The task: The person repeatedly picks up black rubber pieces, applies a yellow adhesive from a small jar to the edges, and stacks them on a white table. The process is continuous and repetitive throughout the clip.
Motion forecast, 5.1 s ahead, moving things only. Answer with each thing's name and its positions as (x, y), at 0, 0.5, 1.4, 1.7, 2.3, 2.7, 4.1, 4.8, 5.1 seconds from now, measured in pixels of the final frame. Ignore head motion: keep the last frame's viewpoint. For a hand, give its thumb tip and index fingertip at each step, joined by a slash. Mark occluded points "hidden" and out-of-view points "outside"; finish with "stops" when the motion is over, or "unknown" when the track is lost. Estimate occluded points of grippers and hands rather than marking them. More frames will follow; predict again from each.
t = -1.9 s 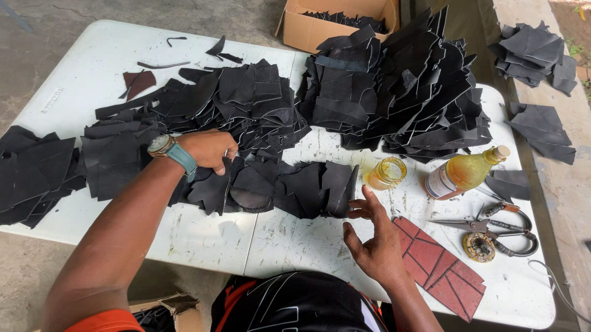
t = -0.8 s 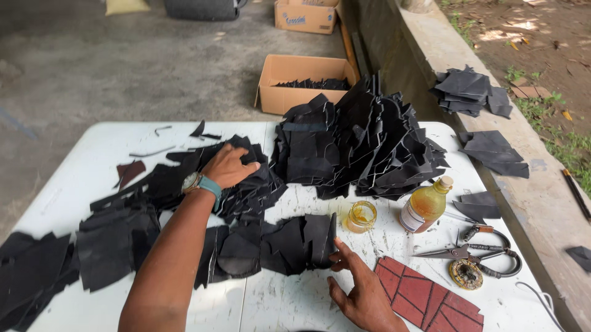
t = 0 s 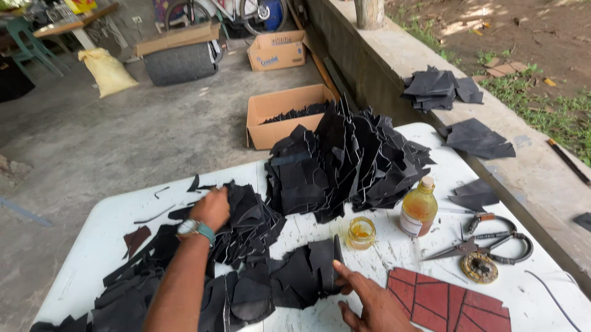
stack of black rubber pieces with a rounded edge: (229, 201) (298, 265) (322, 275) (322, 276) (322, 280) (315, 290) (303, 274) (317, 281) (314, 283)
left hand: (224, 203)/(223, 192) (267, 260)/(267, 266) (302, 268)/(286, 241) (307, 266)/(294, 250) (316, 274)/(308, 259) (314, 282)/(304, 282) (306, 284)/(296, 283) (315, 288)/(305, 290) (313, 288)/(303, 289)
right hand: (343, 308)/(337, 259) (325, 264)/(350, 204) (333, 262)/(342, 214) (337, 263)/(348, 218) (342, 256)/(354, 217) (346, 262)/(350, 221) (408, 238)/(369, 232) (373, 291)/(340, 254) (363, 306)/(331, 278)

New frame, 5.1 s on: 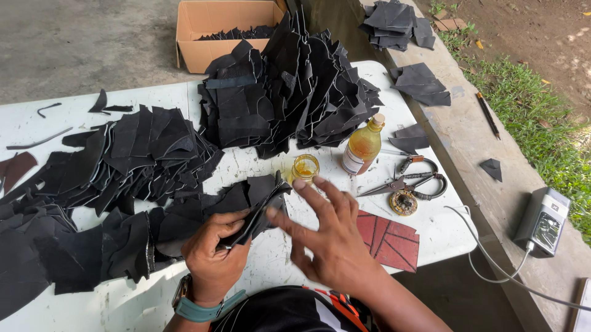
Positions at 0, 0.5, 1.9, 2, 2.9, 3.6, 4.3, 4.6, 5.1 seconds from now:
left hand: (252, 224)/(240, 225) (242, 223)/(235, 217) (246, 224)/(234, 223) (248, 225)/(232, 229) (245, 218)/(234, 218) (250, 220)/(235, 223) (248, 222)/(233, 226) (243, 220)/(233, 220) (238, 219)/(228, 220)
right hand: (302, 241)/(272, 214) (318, 179)/(312, 170) (290, 227)/(282, 188) (287, 228)/(274, 187) (344, 190)/(318, 174) (300, 235)/(273, 201) (293, 220)/(269, 183) (295, 234)/(266, 207) (331, 177)/(306, 173)

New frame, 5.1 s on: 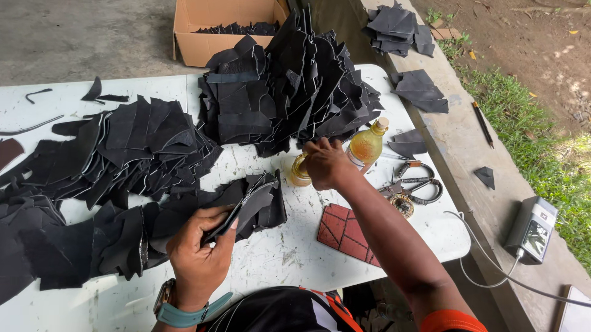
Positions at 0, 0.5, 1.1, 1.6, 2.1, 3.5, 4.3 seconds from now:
stack of black rubber pieces with a rounded edge: (244, 209) (254, 201) (245, 203) (251, 208) (255, 207) (234, 222) (268, 247)
left hand: (236, 219)/(225, 220) (238, 218)/(237, 209) (230, 209)/(226, 206) (236, 218)/(232, 208) (242, 217)/(234, 212) (218, 215)/(208, 205) (261, 240)/(262, 228)
right hand: (327, 180)/(302, 175) (299, 251)/(283, 198) (317, 187)/(310, 159) (312, 181)/(304, 172) (265, 258)/(247, 218) (326, 178)/(296, 170) (296, 261)/(264, 233)

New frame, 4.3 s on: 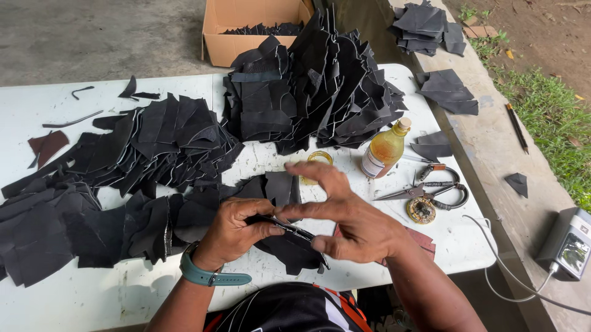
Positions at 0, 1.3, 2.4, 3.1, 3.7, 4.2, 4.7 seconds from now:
stack of black rubber pieces with a rounded edge: (288, 239) (280, 236) (276, 199) (276, 195) (272, 200) stops
left hand: (282, 232)/(283, 220) (273, 229)/(274, 220) (258, 210)/(250, 209) (253, 211)/(245, 214) (247, 209)/(242, 221) (248, 212)/(239, 220) (247, 214)/(235, 222)
right hand: (315, 253)/(285, 224) (315, 245)/(291, 216) (299, 252)/(294, 202) (275, 264)/(262, 227) (307, 217)/(305, 170) (282, 252)/(274, 211) (300, 218)/(299, 180)

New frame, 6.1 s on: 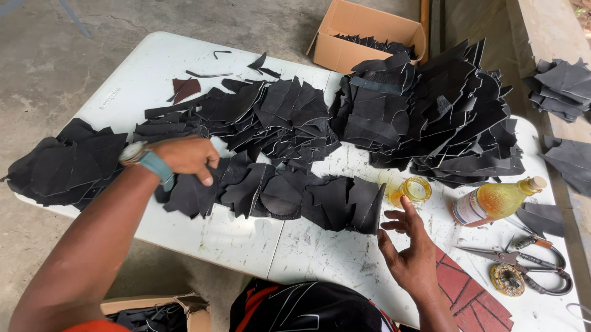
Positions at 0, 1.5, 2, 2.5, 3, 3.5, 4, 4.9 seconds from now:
stack of black rubber pieces with a rounded edge: (194, 188) (223, 179) stops
stack of angular black rubber pieces: (291, 106) (295, 108) (354, 170) (373, 194) (378, 211) (360, 200) (367, 212) (383, 214)
left hand: (206, 185)/(209, 169) (300, 114)/(300, 103) (331, 152)/(336, 141) (340, 159)/(331, 159) (351, 188)/(346, 186) (336, 207)/(337, 195) (340, 220)/(348, 212) (360, 222)/(361, 221)
right hand: (379, 233)/(405, 193) (377, 246)/(397, 205) (397, 200)/(446, 157) (396, 200)/(434, 161) (394, 234)/(446, 181) (419, 219)/(439, 177) (430, 217)/(404, 195) (407, 255)/(409, 208)

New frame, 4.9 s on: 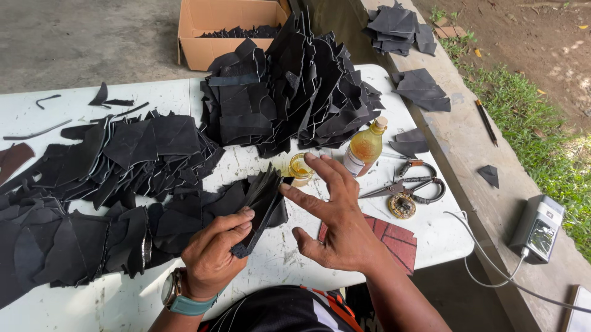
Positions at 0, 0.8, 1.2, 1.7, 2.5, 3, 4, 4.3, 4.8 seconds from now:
stack of angular black rubber pieces: (259, 210) (245, 214) (246, 212) (254, 215) (249, 213) (245, 216) stops
left hand: (249, 224)/(246, 224) (235, 223)/(225, 227) (237, 221)/(228, 225) (246, 225)/(237, 229) (243, 225)/(230, 226) (235, 225)/(223, 230) (241, 223)/(232, 221) (238, 223)/(232, 224) (236, 222)/(229, 217)
right hand: (295, 237)/(278, 195) (321, 190)/(301, 172) (334, 206)/(318, 186) (309, 234)/(296, 184) (281, 254)/(252, 233) (301, 213)/(294, 174) (270, 261)/(253, 213) (271, 248)/(259, 211) (326, 188)/(305, 163)

